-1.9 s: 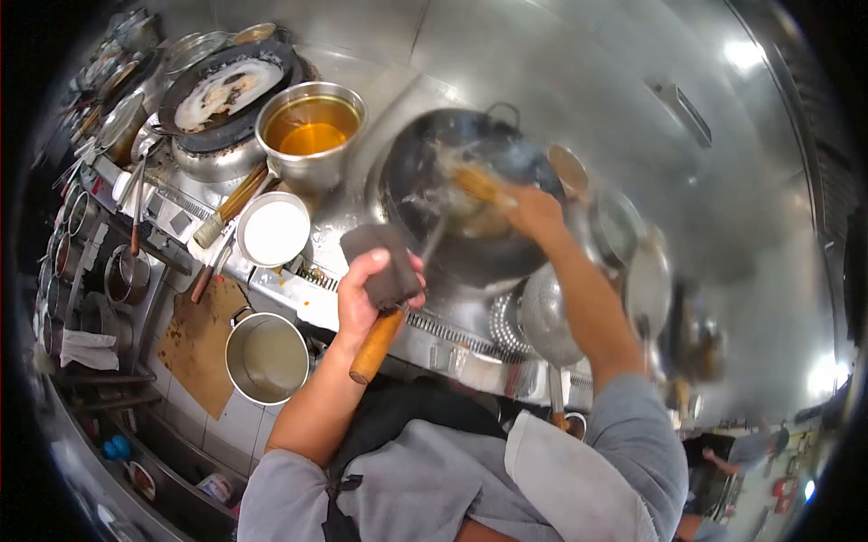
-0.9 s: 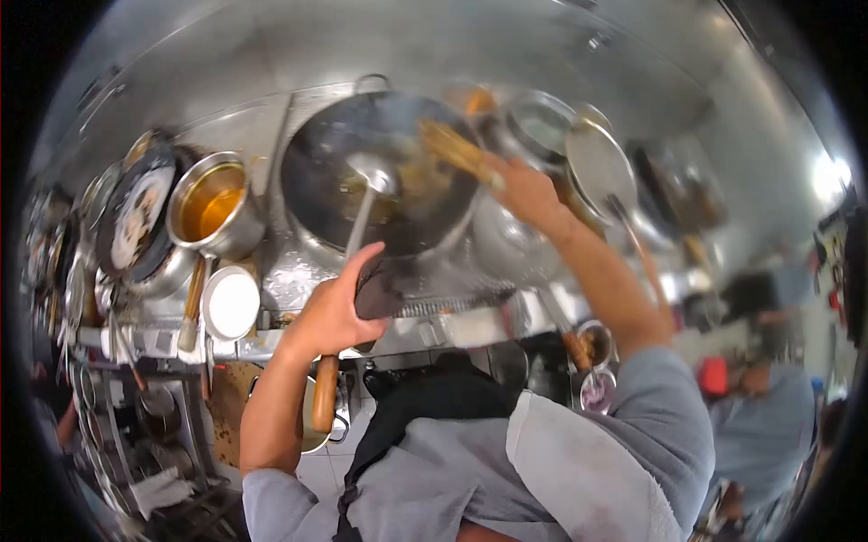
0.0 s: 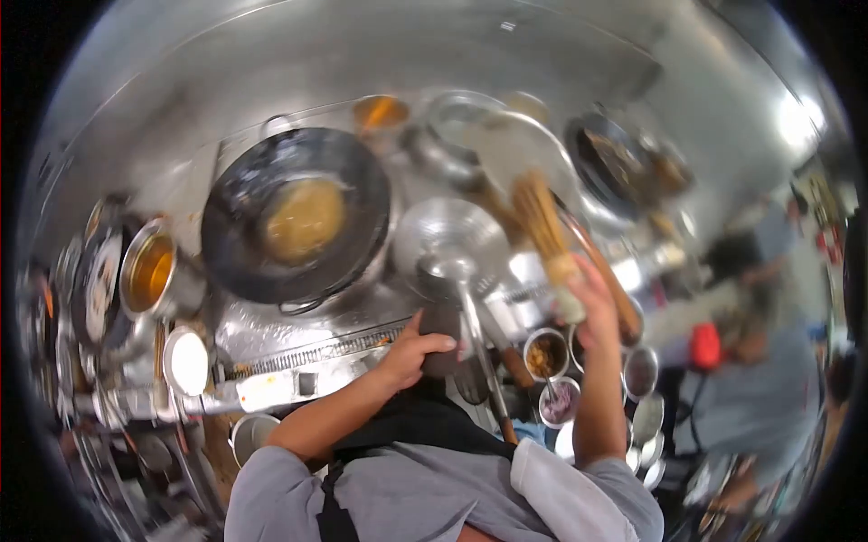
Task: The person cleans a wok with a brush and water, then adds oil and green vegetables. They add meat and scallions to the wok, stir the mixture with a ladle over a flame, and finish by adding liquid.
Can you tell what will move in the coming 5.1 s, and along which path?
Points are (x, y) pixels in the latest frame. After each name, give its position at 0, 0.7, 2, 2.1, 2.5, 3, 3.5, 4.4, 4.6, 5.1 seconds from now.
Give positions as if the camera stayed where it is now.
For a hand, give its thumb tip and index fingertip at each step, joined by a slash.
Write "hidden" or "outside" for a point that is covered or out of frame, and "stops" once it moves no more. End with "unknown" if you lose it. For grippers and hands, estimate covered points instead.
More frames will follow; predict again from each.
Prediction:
bamboo wok brush: (549, 244) (256, 229) (242, 244) (260, 265) (291, 262) (311, 256) (281, 259) (259, 197) (258, 250) (285, 258)
dark folded cloth: (439, 336) (326, 322) (325, 318) (323, 315) (325, 314) (334, 317) (327, 316) stops
left hand: (451, 344)/(454, 317) (336, 340)/(307, 288) (334, 334)/(305, 283) (330, 333)/(301, 284) (333, 339)/(308, 289) (341, 334)/(314, 286) (336, 337)/(307, 288) stops
right hand: (571, 279)/(572, 255) (267, 231)/(271, 218) (253, 241)/(253, 230) (261, 249)/(258, 240) (306, 253)/(298, 237) (339, 252)/(333, 238) (298, 260)/(295, 247) (267, 202)/(276, 193) (280, 257)/(269, 235) (292, 245)/(279, 235)

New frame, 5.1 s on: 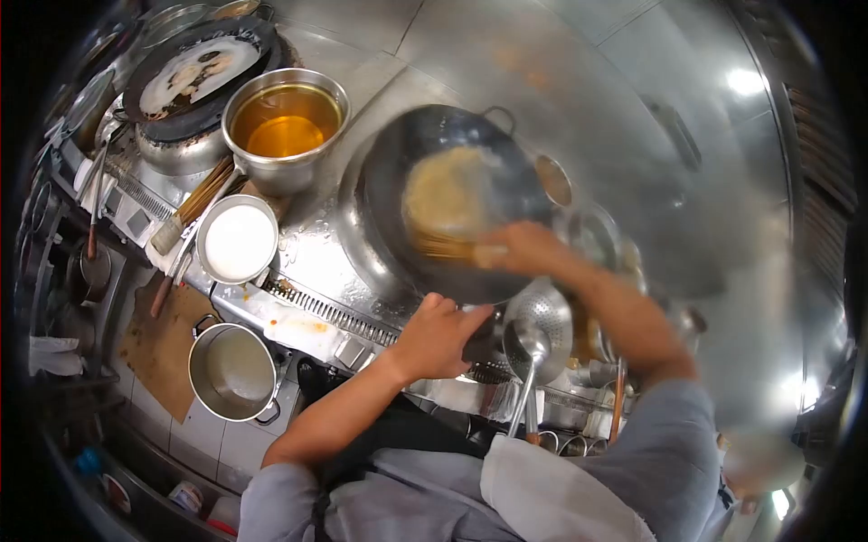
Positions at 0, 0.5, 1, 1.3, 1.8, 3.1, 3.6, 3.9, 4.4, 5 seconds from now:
black wok: (456, 205) (457, 203) (457, 206) (460, 204) (455, 201) (473, 205) (487, 208) (489, 208) (490, 219) (488, 221)
bamboo wok brush: (456, 249) (495, 265) (459, 247) (501, 173) (490, 205) (457, 196) (491, 209) (523, 153) (612, 269) (510, 389)
dark folded cloth: (481, 340) (484, 340) (482, 338) (481, 337) (481, 338) (474, 336) (474, 337) (472, 333) (472, 334) (370, 357)
left hand: (468, 358)/(489, 309) (471, 356)/(490, 305) (471, 357)/(488, 305) (468, 356)/(488, 303) (468, 356)/(489, 303) (468, 354)/(490, 304) (464, 359)/(490, 305) (464, 356)/(488, 302) (463, 353)/(483, 304) (371, 345)/(384, 347)
right hand: (477, 248)/(465, 226) (525, 287)/(523, 266) (485, 258)/(483, 252) (508, 187)/(520, 187) (507, 210)/(506, 201) (451, 220)/(446, 206) (475, 225)/(472, 221) (504, 169)/(502, 163) (592, 272)/(589, 268) (480, 423)/(493, 402)

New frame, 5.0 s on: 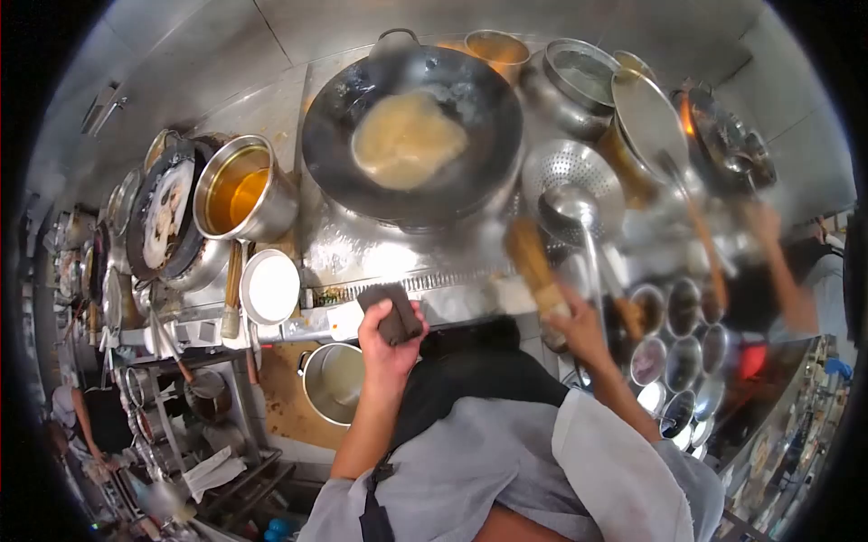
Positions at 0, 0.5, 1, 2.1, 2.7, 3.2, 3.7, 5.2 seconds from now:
black wok: (411, 135) (446, 131) (452, 149) (447, 141) (412, 147) (387, 178) (387, 178) (433, 132)
bamboo wok brush: (537, 271) (481, 209) (543, 294) (492, 186) (573, 200) (355, 274) (330, 278) (330, 278)
steel ladle with wooden handle: (593, 264) (593, 264) (593, 264) (593, 264) (593, 264) hidden hidden (589, 77)
dark folded cloth: (391, 312) (436, 233) (426, 274) (394, 271) (422, 237) (402, 414) (378, 401) (458, 236)
left hand: (383, 301)/(400, 296) (428, 207)/(443, 207) (418, 249)/(420, 247) (399, 254)/(385, 244) (413, 210)/(422, 216) (384, 408)/(392, 390) (382, 404)/(374, 376) (469, 260)/(450, 202)
right hand: (545, 317)/(555, 287) (498, 265)/(512, 222) (542, 331)/(556, 303) (506, 265)/(509, 213) (584, 288)/(601, 217) (359, 291)/(353, 261) (402, 309)/(387, 286) (597, 75)/(599, 79)

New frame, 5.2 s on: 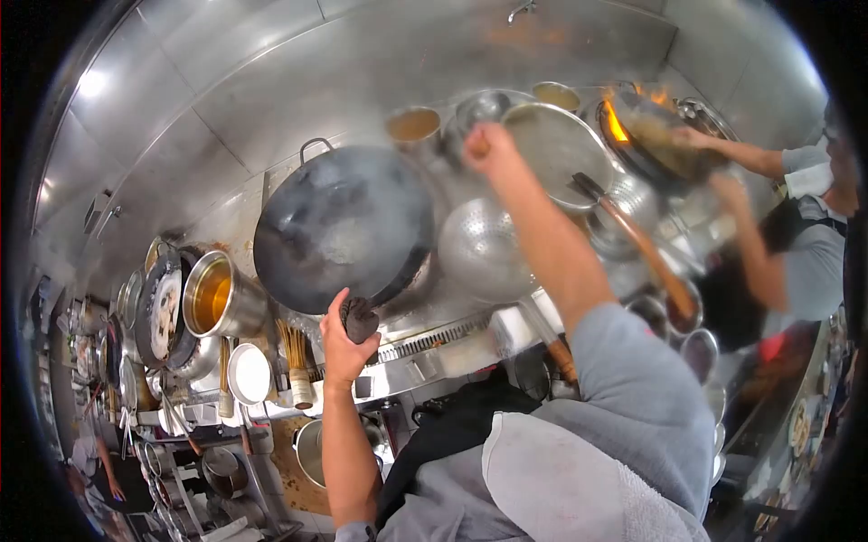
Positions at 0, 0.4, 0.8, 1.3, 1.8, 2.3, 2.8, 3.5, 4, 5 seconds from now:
steel ladle with wooden handle: (483, 129) (427, 171) (419, 257) (478, 137) (424, 172) (453, 241) (515, 325) (527, 340) stops
dark folded cloth: (359, 320) (365, 320) (364, 322) (365, 321) (367, 320) (367, 319) (319, 370) outside outside outside
left hand: (374, 338)/(346, 293) (376, 335)/(348, 291) (378, 337)/(347, 292) (379, 336)/(349, 291) (378, 336)/(348, 292) (379, 337)/(349, 292) (324, 378)/(315, 332) outside outside outside
right hand: (476, 128)/(477, 131) (435, 193)/(443, 205) (446, 304)/(438, 297) (476, 138)/(481, 140) (445, 189)/(431, 195) (473, 333)/(478, 298) (533, 381)/(531, 379) (485, 461)/(491, 463) (438, 502)/(441, 495) outside

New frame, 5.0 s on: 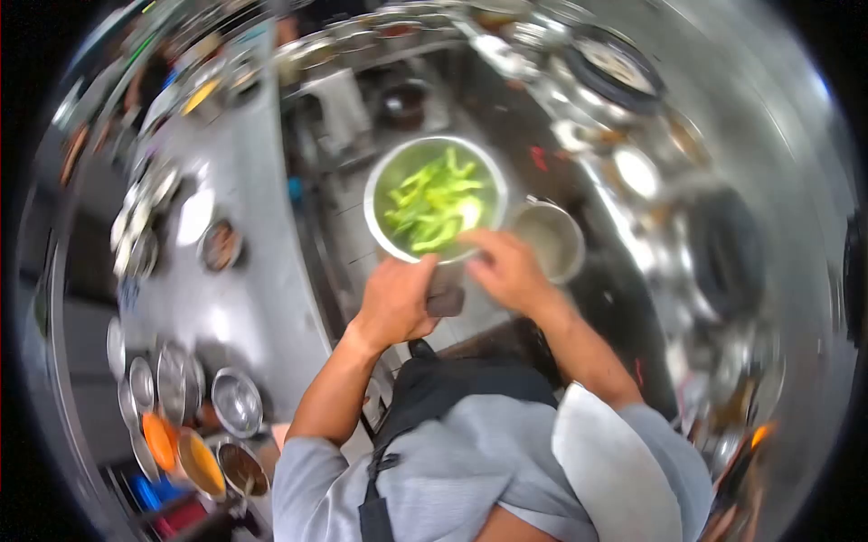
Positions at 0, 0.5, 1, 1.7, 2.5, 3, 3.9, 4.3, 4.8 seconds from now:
dark folded cloth: (445, 291) (547, 317) (507, 324) (300, 405) (213, 279) (421, 343) (569, 361) (576, 386) (600, 422)
large steel bowl: (435, 199) (740, 220) (580, 215) (187, 295) (187, 295) (187, 295) hidden hidden hidden
green pepper strips: (434, 202) (649, 234) (727, 255) stops
small steel bowl of meat: (220, 245) (220, 245) (220, 245) (220, 245) (224, 243) (448, 299) (592, 399) (596, 424) (604, 455)
left hand: (436, 303)/(440, 258) (554, 338)/(552, 291) (526, 343)/(498, 300) (309, 401)/(282, 395) (219, 259)/(220, 278) (417, 319)/(402, 307) (589, 372)/(587, 367) (600, 398)/(595, 388) (609, 437)/(601, 428)
right hand: (469, 261)/(467, 229) (748, 242)/(736, 244) (621, 261)/(623, 260) (316, 361)/(297, 338) (532, 372)/(535, 367) (552, 405)/(555, 402) outside outside outside

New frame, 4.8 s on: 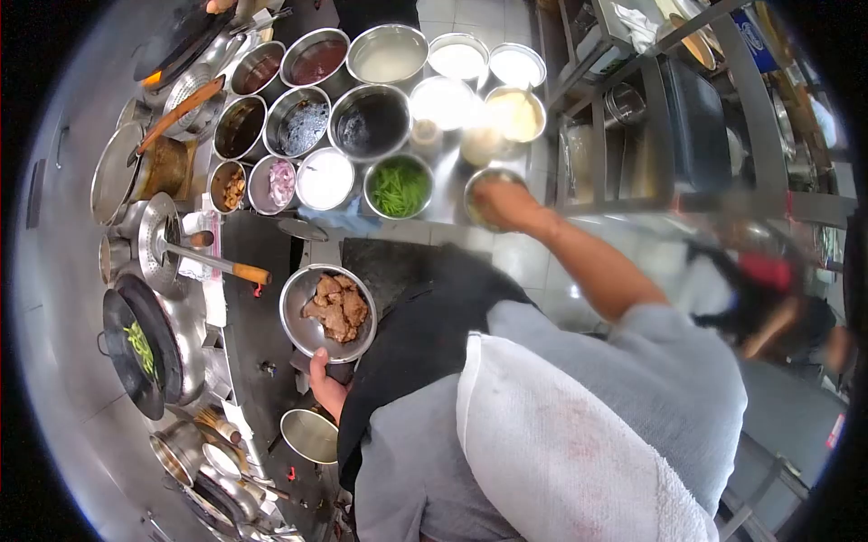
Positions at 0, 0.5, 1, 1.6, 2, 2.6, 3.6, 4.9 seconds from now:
dark folded cloth: (325, 370) (339, 356) (344, 359) (331, 357) (334, 359) (304, 358) (270, 427) (218, 377)
small steel bowl of meat: (328, 313) (342, 291) (339, 297) (331, 299) (331, 297) (293, 327) (223, 408) (180, 365)
scallion pieces: hidden hidden hidden hidden (496, 207) (308, 298) (244, 388) (197, 334)
left hand: (319, 352)/(323, 339) (325, 332)/(323, 319) (328, 338)/(325, 324) (323, 339)/(324, 328) (326, 338)/(324, 325) (307, 346)/(298, 330) (263, 418)/(257, 410) (211, 367)/(208, 358)
right hand: (485, 211)/(479, 198) (483, 213)/(482, 202) (485, 213)/(482, 204) (497, 222)/(497, 217) (491, 215)/(494, 206) (309, 295)/(291, 290) (243, 187)/(248, 177) (164, 329)/(157, 323)

